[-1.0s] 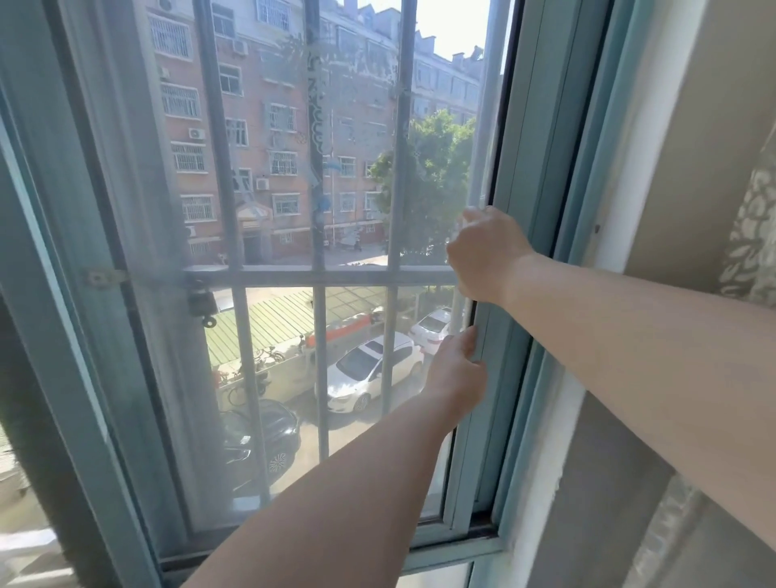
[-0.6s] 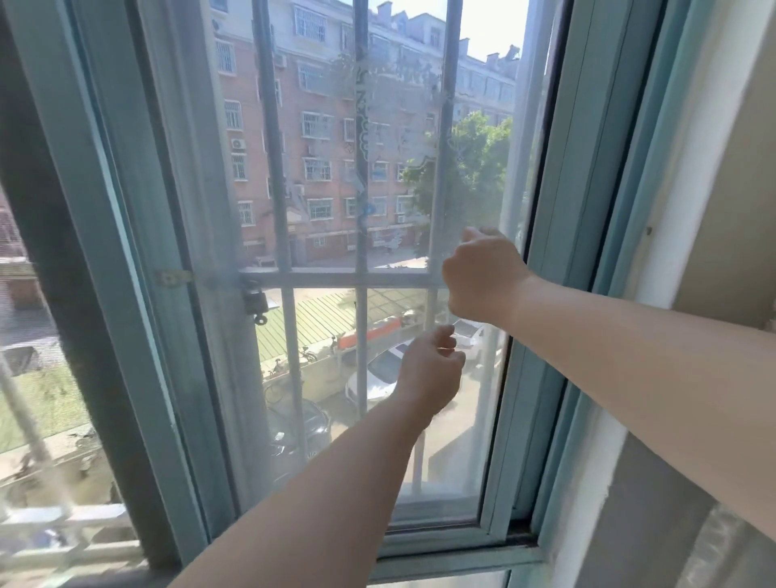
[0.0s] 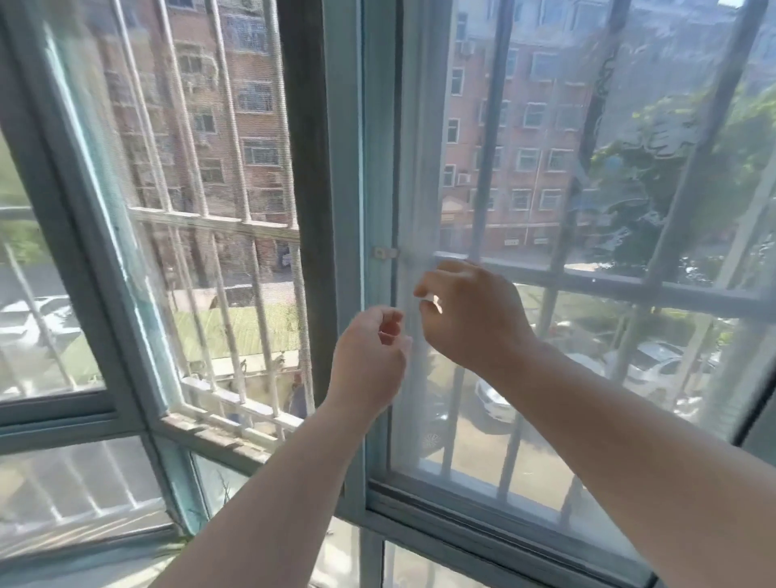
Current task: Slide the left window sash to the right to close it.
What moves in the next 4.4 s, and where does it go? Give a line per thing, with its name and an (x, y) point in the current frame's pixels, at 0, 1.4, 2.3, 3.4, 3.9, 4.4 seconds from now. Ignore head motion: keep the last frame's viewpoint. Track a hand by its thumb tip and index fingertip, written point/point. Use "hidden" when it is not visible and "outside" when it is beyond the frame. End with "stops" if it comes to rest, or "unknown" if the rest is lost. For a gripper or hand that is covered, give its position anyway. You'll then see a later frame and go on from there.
left hand: (404, 334)/(405, 317) outside outside outside outside outside
right hand: (433, 301)/(423, 301) outside outside outside outside outside

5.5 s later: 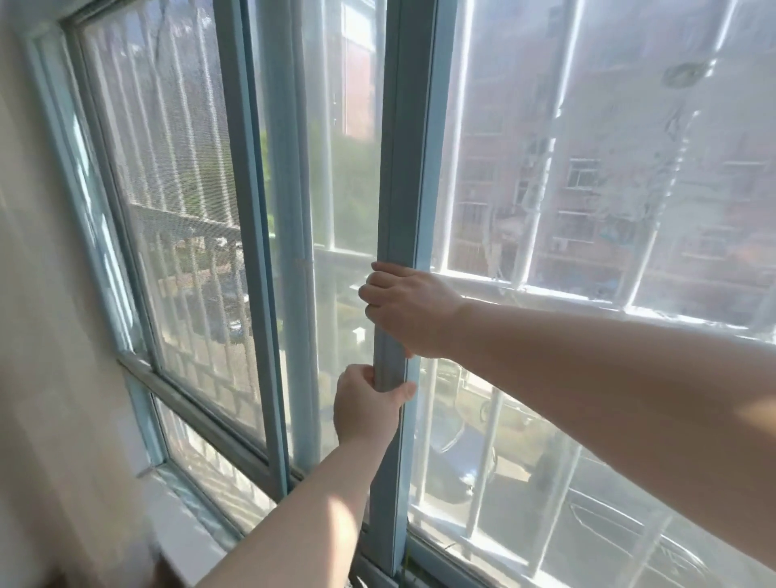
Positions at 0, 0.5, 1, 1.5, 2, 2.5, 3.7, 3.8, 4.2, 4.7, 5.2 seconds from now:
sliding window sash with teal frame: (261, 242) (316, 264) (409, 298) (518, 333) (552, 319) (582, 332) outside outside outside outside outside
left hand: (413, 380)/(384, 376) (512, 421)/(471, 414) (642, 477)/(583, 466) (773, 537)/(708, 523) outside/(716, 529) outside/(751, 542) outside outside outside outside outside
right hand: (390, 328)/(376, 312) (493, 358)/(471, 341) (641, 406)/(600, 381) outside/(736, 424) outside outside outside outside outside outside outside

